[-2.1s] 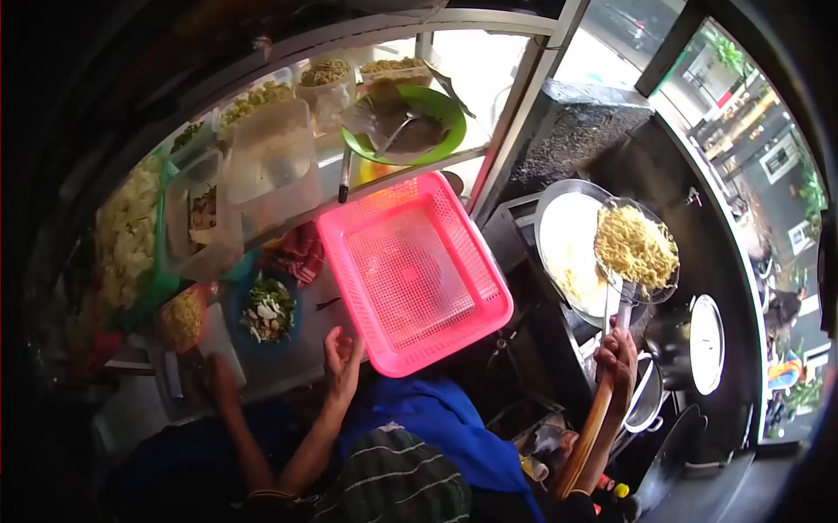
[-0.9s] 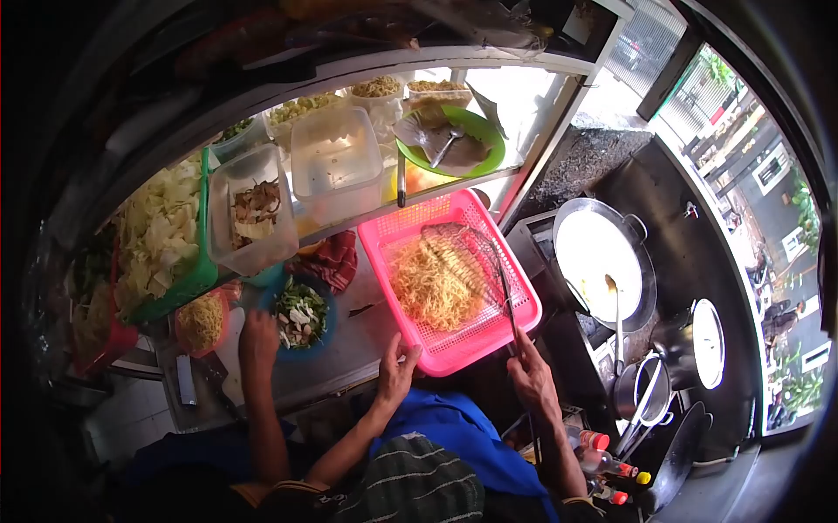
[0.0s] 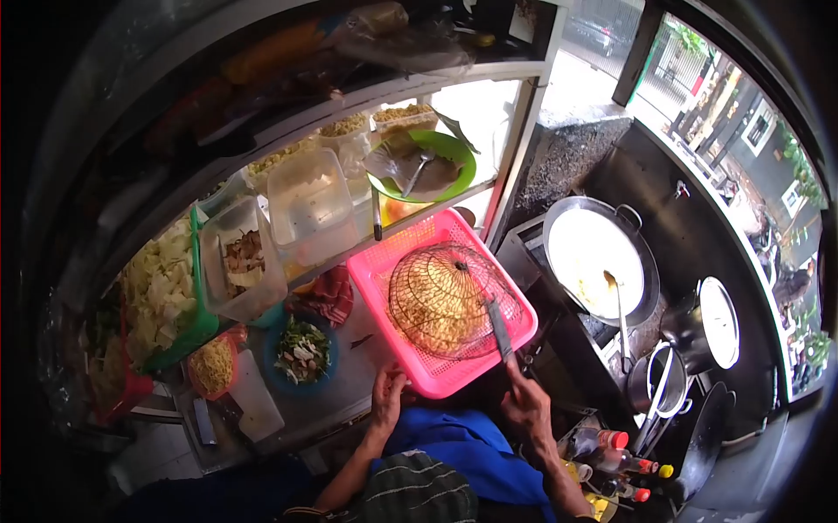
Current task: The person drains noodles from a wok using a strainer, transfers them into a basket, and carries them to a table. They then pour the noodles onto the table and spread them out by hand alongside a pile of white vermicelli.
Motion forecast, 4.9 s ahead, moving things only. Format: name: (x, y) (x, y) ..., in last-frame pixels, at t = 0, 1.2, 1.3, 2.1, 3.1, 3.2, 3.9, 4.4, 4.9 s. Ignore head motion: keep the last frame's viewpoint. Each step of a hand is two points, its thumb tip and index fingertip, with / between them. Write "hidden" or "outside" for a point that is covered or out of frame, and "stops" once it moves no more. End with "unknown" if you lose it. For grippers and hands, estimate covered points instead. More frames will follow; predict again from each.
wire strainer with wooden handle: (465, 307) (502, 296) (500, 294) (476, 302) (661, 238) (667, 231) (599, 181) (600, 197) (593, 206)
long metal spatula: (621, 318) (621, 318) (621, 318) (621, 318) (621, 318) (621, 318) (661, 283) (631, 290) (634, 293)
left hand: (403, 375)/(400, 362) (377, 354)/(376, 352) (378, 352)/(376, 349) (406, 297)/(397, 284) (576, 392)/(580, 388) (606, 382)/(612, 388) (548, 257)/(543, 243) (547, 263)/(542, 249) (541, 261)/(541, 245)
right hand: (509, 396)/(511, 362) (528, 397)/(536, 363) (528, 396)/(535, 363) (520, 409)/(527, 374) (638, 333)/(633, 315) (643, 312)/(638, 294) (661, 327)/(668, 312) (641, 305)/(639, 300) (648, 318)/(641, 308)

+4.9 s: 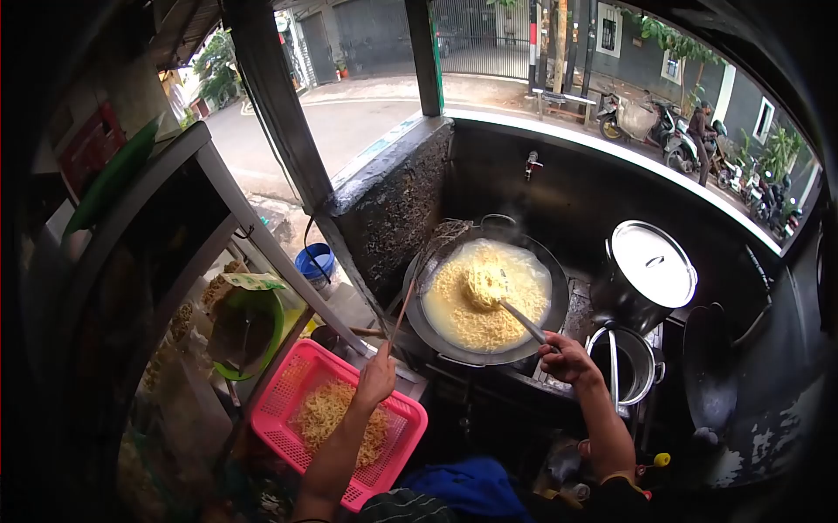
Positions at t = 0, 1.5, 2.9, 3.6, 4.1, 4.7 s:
wire strainer with wooden handle: (422, 265) (454, 316) (448, 306) (448, 298) (436, 307) (436, 311)
long metal spatula: (521, 319) (549, 340) (555, 338) (539, 355) (512, 322) (521, 301)
left hand: (392, 357)/(389, 338) (427, 373)/(428, 377) (400, 348)/(394, 338) (411, 363)/(407, 360) (401, 377)/(397, 370) (394, 388)/(392, 381)
right hand: (547, 339)/(538, 330) (564, 398)/(572, 374) (563, 399)/(573, 379) (564, 401)/(563, 379) (521, 337)/(524, 328) (531, 332)/(533, 316)

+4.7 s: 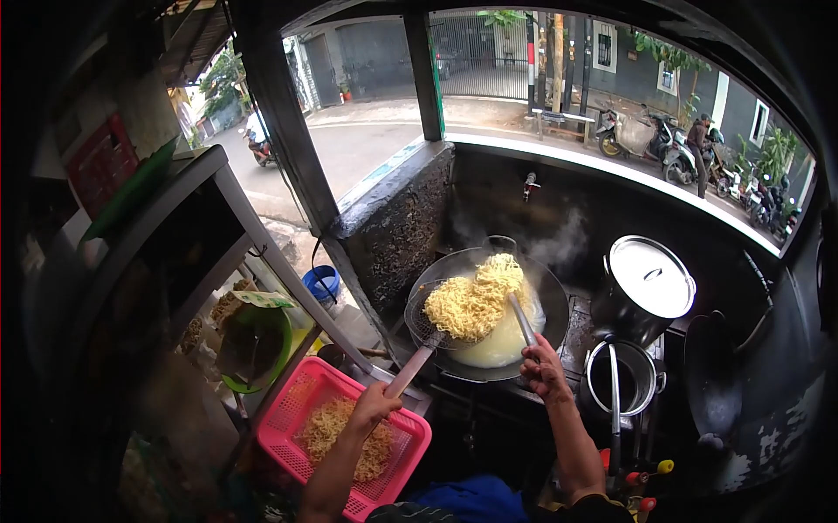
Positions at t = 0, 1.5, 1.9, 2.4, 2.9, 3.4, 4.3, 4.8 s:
wire strainer with wooden handle: (439, 329) (441, 338) (445, 342) (446, 343) (454, 331) (443, 342) (439, 350) (441, 339)
long metal spatula: (521, 318) (565, 302) (532, 338) (537, 287) (506, 285) (501, 293) (511, 264) (518, 261)
left hand: (399, 403)/(396, 397) (416, 413)/(413, 404) (412, 425)/(408, 417) (413, 425)/(409, 416) (419, 410)/(417, 402) (421, 419)/(416, 405) (427, 420)/(423, 411) (416, 419)/(413, 409)
right hand: (531, 347)/(533, 332) (605, 326)/(598, 300) (560, 344)/(549, 338) (572, 307)/(560, 297) (571, 315)/(559, 286) (576, 298)/(546, 287) (601, 274)/(566, 265) (619, 291)/(581, 277)

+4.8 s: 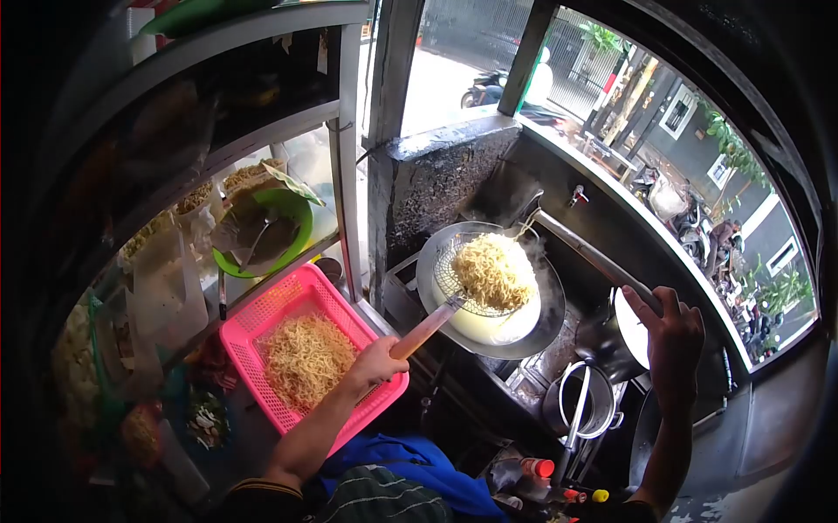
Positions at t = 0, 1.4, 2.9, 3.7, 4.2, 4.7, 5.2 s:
wire strainer with wooden handle: (461, 294) (472, 268) (466, 274) (467, 281) (471, 284) (489, 290) (503, 291)
long metal spatula: (585, 251) (543, 345) (559, 345) (576, 329) (514, 336) (503, 354) (503, 354)
left hand: (406, 364)/(404, 353) (414, 336)/(411, 324) (406, 341)/(404, 330) (408, 353)/(406, 343) (415, 357)/(410, 347) (442, 368)/(433, 356) (444, 385)/(437, 365)
right hand: (655, 313)/(632, 288) (577, 393)/(571, 380) (581, 399)/(578, 385) (577, 397)/(589, 375) (505, 373)/(511, 355) (462, 308)/(458, 309) (486, 311)/(482, 311)

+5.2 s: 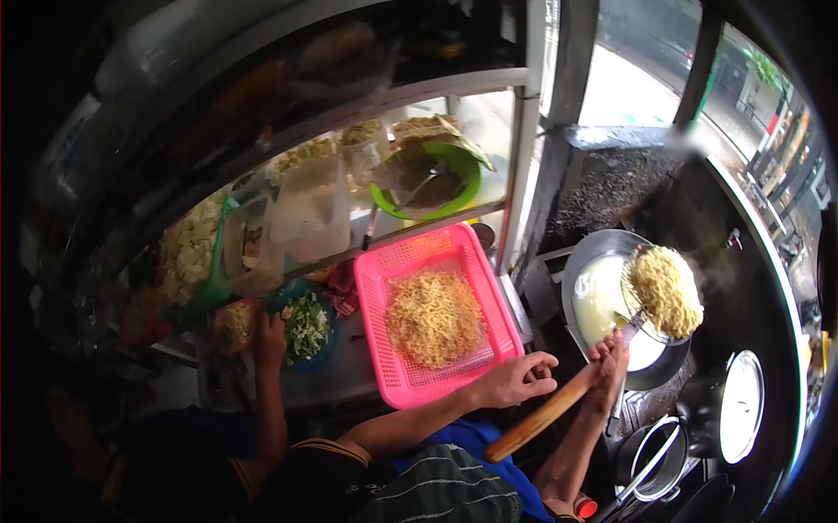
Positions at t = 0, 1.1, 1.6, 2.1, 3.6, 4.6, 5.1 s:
wire strainer with wooden handle: (642, 314) (633, 357) (677, 336) (648, 337) (675, 305) (630, 315) (643, 328)
left hand: (554, 385)/(555, 363) (375, 367)/(364, 353) (386, 378)/(370, 355) (388, 383)/(372, 361) (384, 383)/(378, 370) (382, 391)/(374, 369) (384, 390)/(378, 368)
right hand: (620, 328)/(616, 326) (634, 378)/(628, 367) (668, 370)/(661, 356) (646, 372)/(639, 362) (678, 346)/(664, 333) (625, 356)/(617, 346) (634, 377)/(629, 362)

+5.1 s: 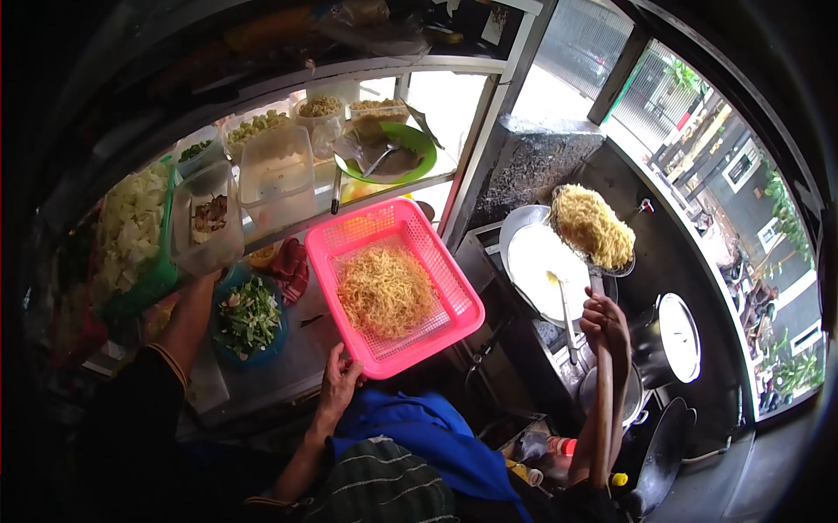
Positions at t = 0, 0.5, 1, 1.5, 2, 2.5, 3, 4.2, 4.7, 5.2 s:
wire strainer with wooden handle: (593, 259) (534, 272) (420, 305) (410, 282) (441, 266) (436, 264) (421, 281) (413, 279) (497, 246) (620, 228)
left hand: (361, 362)/(346, 343) (362, 365)/(347, 341) (361, 363)/(352, 342) (360, 362)/(354, 343) (358, 362)/(352, 342) (360, 362)/(351, 341) (359, 363)/(348, 342) (348, 347)/(340, 334) (349, 327)/(343, 322) (530, 346)/(531, 347)
right hand: (596, 297)/(587, 289) (555, 341)/(542, 331) (460, 357)/(460, 357) (457, 334)/(461, 339) (492, 325)/(493, 323) (485, 328)/(473, 298) (468, 369)/(468, 331) (466, 377)/(465, 338) (522, 364)/(528, 328) (600, 294)/(601, 280)

